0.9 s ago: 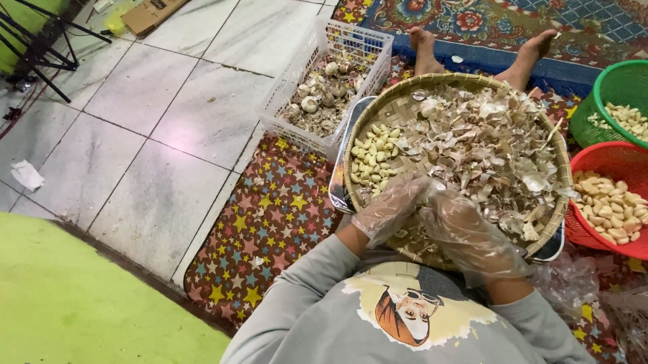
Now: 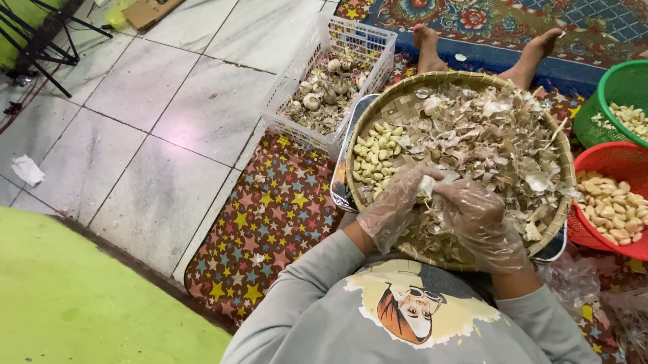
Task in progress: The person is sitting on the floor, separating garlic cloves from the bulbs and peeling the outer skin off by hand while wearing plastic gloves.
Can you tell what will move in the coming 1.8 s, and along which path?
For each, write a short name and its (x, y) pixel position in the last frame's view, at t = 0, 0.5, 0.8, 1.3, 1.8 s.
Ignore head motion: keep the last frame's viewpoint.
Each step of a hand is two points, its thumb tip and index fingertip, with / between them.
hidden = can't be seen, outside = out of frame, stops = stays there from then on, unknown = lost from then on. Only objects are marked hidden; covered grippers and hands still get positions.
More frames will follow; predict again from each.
small knife with dark handle: hidden hidden (508, 244) (504, 243) (470, 210)
left hand: (432, 209)/(444, 177) (422, 177)/(436, 183) (433, 198)/(438, 180) (428, 192)/(440, 185) (433, 200)/(442, 174)
right hand: (429, 194)/(435, 188) (436, 193)/(436, 187) (431, 196)/(430, 194) (451, 204)/(445, 195) (489, 173)/(489, 165)

